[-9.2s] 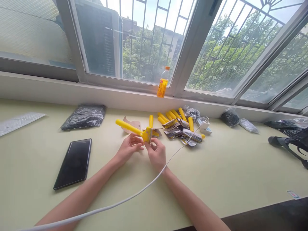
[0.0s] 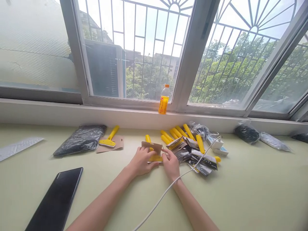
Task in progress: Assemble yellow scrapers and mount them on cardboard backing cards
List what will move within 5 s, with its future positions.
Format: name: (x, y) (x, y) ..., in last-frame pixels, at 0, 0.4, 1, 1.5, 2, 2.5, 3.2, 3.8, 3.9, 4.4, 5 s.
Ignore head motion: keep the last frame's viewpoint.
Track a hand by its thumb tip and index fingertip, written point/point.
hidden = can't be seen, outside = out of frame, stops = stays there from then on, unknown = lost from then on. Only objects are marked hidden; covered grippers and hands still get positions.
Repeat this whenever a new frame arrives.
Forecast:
yellow scraper: (151, 150) (152, 151) (153, 150) (153, 147) (146, 143) (147, 144) (152, 151) (150, 143) (152, 145) (151, 153) (134, 136)
cardboard backing card: (153, 149) (153, 149) (153, 149) (152, 149) (148, 142) (152, 143) (155, 148) (152, 145) (154, 148) (167, 146) (150, 150)
thin metal screwdriver: (164, 151) (165, 151) (165, 151) (162, 151) (159, 150) (153, 151) (161, 151) (164, 149) (166, 151) (164, 150) (161, 149)
left hand: (159, 164)/(157, 157) (160, 171)/(154, 158) (155, 161)/(154, 156) (159, 160)/(154, 150) (148, 144)/(149, 144) (148, 147)/(149, 143) (156, 156)/(154, 146) (152, 152)/(149, 146) (152, 151)/(150, 147) (151, 150)/(149, 154) (135, 136)/(138, 137)
right hand: (163, 153)/(161, 150) (162, 151)/(162, 150) (161, 152)/(162, 151) (162, 150)/(158, 154) (161, 151)/(159, 156) (157, 155)/(154, 152) (162, 152)/(160, 150) (163, 150)/(164, 148) (161, 151)/(164, 148) (173, 149)/(174, 155) (162, 155)/(160, 147)

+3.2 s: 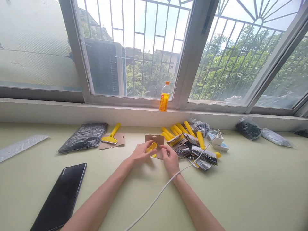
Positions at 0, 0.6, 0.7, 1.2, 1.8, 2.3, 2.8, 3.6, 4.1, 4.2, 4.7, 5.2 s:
yellow scraper: (153, 147) (151, 140) (152, 141) (152, 149) (135, 133) (135, 134) (135, 139) (135, 138) (139, 140) (138, 140) (137, 139) (135, 141)
cardboard backing card: (155, 144) (153, 141) (154, 144) (166, 142) (150, 146) stops
thin metal screwdriver: (161, 147) (165, 145) (167, 147) (164, 146) (161, 146) (155, 145) (153, 147) stops
left hand: (156, 152)/(155, 143) (153, 148)/(150, 143) (153, 147)/(151, 144) (151, 146)/(149, 150) (136, 133)/(139, 134) (144, 138)/(139, 135) (149, 146)/(145, 141) (150, 146)/(150, 145) (151, 147)/(149, 144) (150, 147)/(149, 145) (150, 146)/(147, 145) (149, 143)/(147, 142)
right hand: (162, 148)/(160, 147) (163, 146)/(164, 144) (161, 147)/(165, 144) (174, 145)/(174, 151) (162, 151)/(161, 143) (158, 150)/(155, 147) (156, 151)/(153, 150) (156, 151)/(153, 152) (156, 151)/(158, 159) (156, 151)/(158, 159) (156, 151)/(153, 154) (157, 150)/(157, 157)

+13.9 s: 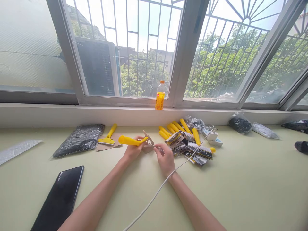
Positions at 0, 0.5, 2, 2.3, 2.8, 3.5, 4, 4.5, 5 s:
yellow scraper: (133, 142) (133, 142) (138, 148) (138, 149) (140, 152) (129, 144) (125, 143) stops
thin metal screwdriver: (153, 146) (153, 146) (152, 146) (152, 145) (154, 147) (147, 148) (148, 147) (146, 149) (146, 149)
left hand: (147, 142)/(145, 140) (147, 142)/(146, 140) (147, 144)/(144, 141) (146, 144)/(144, 141) (145, 147)/(144, 142) (144, 138)/(141, 138) (140, 134)/(141, 139) stops
right hand: (155, 147)/(154, 147) (156, 147)/(156, 147) (155, 146)/(156, 152) (155, 147)/(157, 150) (157, 146)/(158, 151) (153, 149)/(154, 153) (152, 150)/(153, 153) (151, 151)/(151, 154) (151, 151)/(151, 155)

